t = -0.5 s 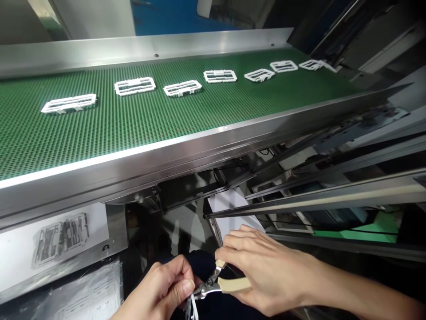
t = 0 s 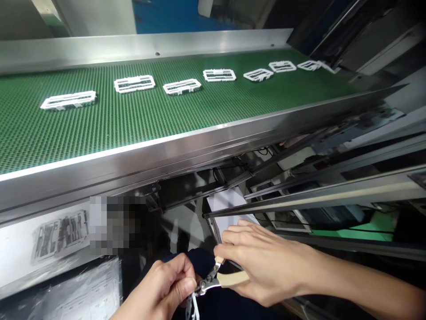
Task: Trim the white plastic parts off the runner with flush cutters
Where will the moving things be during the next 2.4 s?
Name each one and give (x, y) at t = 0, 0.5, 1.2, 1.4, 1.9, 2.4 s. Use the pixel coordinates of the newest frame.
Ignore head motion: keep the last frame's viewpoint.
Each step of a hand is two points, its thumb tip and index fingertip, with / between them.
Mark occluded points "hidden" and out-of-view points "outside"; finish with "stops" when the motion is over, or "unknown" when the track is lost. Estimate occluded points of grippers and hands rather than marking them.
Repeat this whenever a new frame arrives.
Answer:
flush cutters with beige handles: (222, 276) (222, 278) (222, 261) (221, 264) (220, 266) (219, 260)
white slotted plastic frame: (193, 306) (196, 313) (184, 291) (185, 291) (185, 295) (184, 291)
left hand: (201, 274)/(187, 297) (206, 275)/(191, 297) (179, 257)/(193, 252) (175, 258)/(193, 255) (177, 262)/(195, 258) (178, 256)/(196, 251)
right hand: (235, 285)/(228, 268) (237, 278)/(242, 274) (225, 266)/(221, 254) (226, 269)/(223, 258) (231, 271)/(229, 265) (224, 265)/(224, 257)

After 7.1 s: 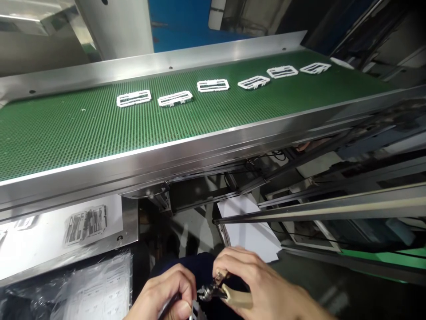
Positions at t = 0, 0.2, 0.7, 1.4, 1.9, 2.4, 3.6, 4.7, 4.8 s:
flush cutters with beige handles: (226, 293) (228, 306) (231, 310) (231, 306) (231, 310) (247, 264) (237, 273) (222, 252) (220, 254)
white slotted plastic frame: hidden hidden hidden hidden hidden hidden (197, 307) (182, 276) (183, 277)
white slotted plastic frame: (196, 311) (196, 319) outside (205, 318) outside hidden (210, 304) (202, 272) (202, 272)
left hand: (195, 299)/(187, 314) (198, 301)/(188, 318) (209, 296)/(197, 313) (215, 295)/(199, 315) (216, 297)/(203, 316) unknown
right hand: (225, 299)/(220, 289) (247, 304)/(234, 292) (254, 311)/(230, 281) (257, 297)/(232, 278) (255, 297)/(246, 295) (254, 278)/(268, 280) (251, 271)/(252, 270) (210, 266)/(214, 269) (207, 265)/(211, 269)

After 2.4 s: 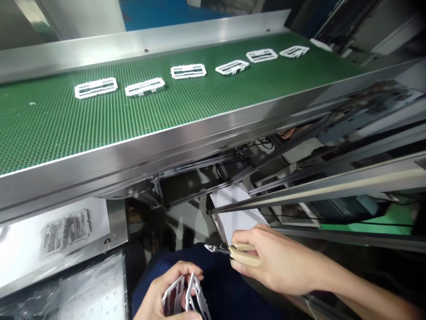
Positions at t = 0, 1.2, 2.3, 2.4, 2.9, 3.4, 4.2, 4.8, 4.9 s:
flush cutters with beige handles: (234, 253) (225, 263) (210, 245) (208, 246) (213, 256) (213, 264) (208, 274) (207, 268) (209, 264)
white slotted plastic frame: hidden (185, 303) (168, 274) (169, 275) (169, 268) (170, 287) stops
white slotted plastic frame: hidden (198, 297) (189, 267) (189, 267) (187, 263) (183, 262) (187, 267) (184, 263) (183, 262)
right hand: (241, 266)/(254, 266) (239, 259)/(239, 258) (197, 261)/(203, 262) (195, 260)/(200, 262) (200, 273)/(201, 263) (200, 285)/(204, 271) (202, 294)/(209, 279) (199, 285)/(210, 285) (201, 279)/(213, 280)

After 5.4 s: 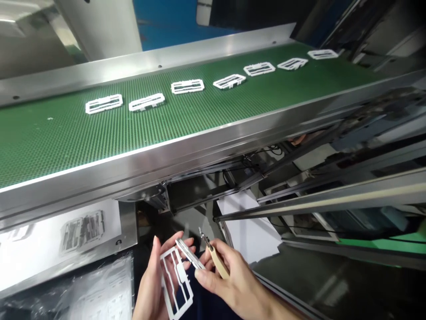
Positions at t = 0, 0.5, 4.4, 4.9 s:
flush cutters with beige handles: (214, 255) (198, 259) hidden (214, 246)
white slotted plastic frame: (175, 283) (168, 276) hidden hidden
white slotted plastic frame: (190, 255) (182, 270) hidden hidden
left hand: (164, 237)/(179, 233) (155, 236)/(170, 234) unknown
right hand: (198, 273)/(203, 266) (184, 259)/(185, 271) unknown

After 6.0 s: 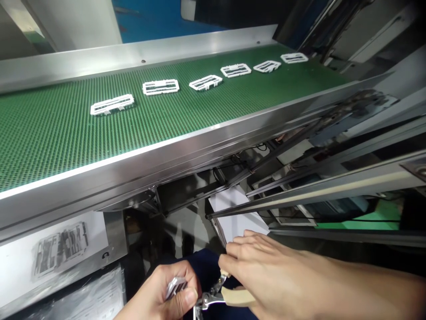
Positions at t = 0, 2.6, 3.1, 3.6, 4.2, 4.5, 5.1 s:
flush cutters with beige handles: (223, 295) (226, 265) (223, 251) (215, 267) (212, 270) (211, 271) (215, 255)
white slotted plastic frame: (174, 287) hidden (173, 282) (176, 282) (174, 276) (175, 274) (177, 280)
white slotted plastic frame: (178, 288) hidden (175, 282) (178, 281) (176, 274) (177, 273) (179, 279)
white slotted plastic frame: (197, 313) hidden (192, 273) (191, 261) (192, 259) stops
right hand: (244, 299)/(239, 284) (239, 266)/(239, 265) (220, 259)/(230, 257) (207, 280)/(208, 271) (206, 283)/(211, 270) (206, 283)/(213, 274) (199, 272)/(210, 264)

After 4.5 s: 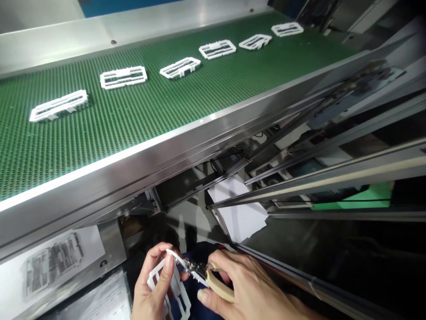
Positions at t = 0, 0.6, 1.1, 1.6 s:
flush cutters with beige handles: (210, 279) (213, 263) (222, 246) (199, 291)
white slotted plastic frame: (170, 291) (174, 295) (180, 289) (195, 262)
white slotted plastic frame: (172, 289) (176, 293) (183, 287) (195, 260)
white slotted plastic frame: (187, 268) (188, 266) (202, 272) (197, 257)
left hand: (178, 255)/(170, 247) (178, 254)/(171, 246) (167, 247)/(178, 244) (180, 248)/(190, 239)
right hand: (206, 294)/(213, 282) (197, 285)/(209, 274) (208, 262)/(218, 260) (204, 292)/(205, 293)

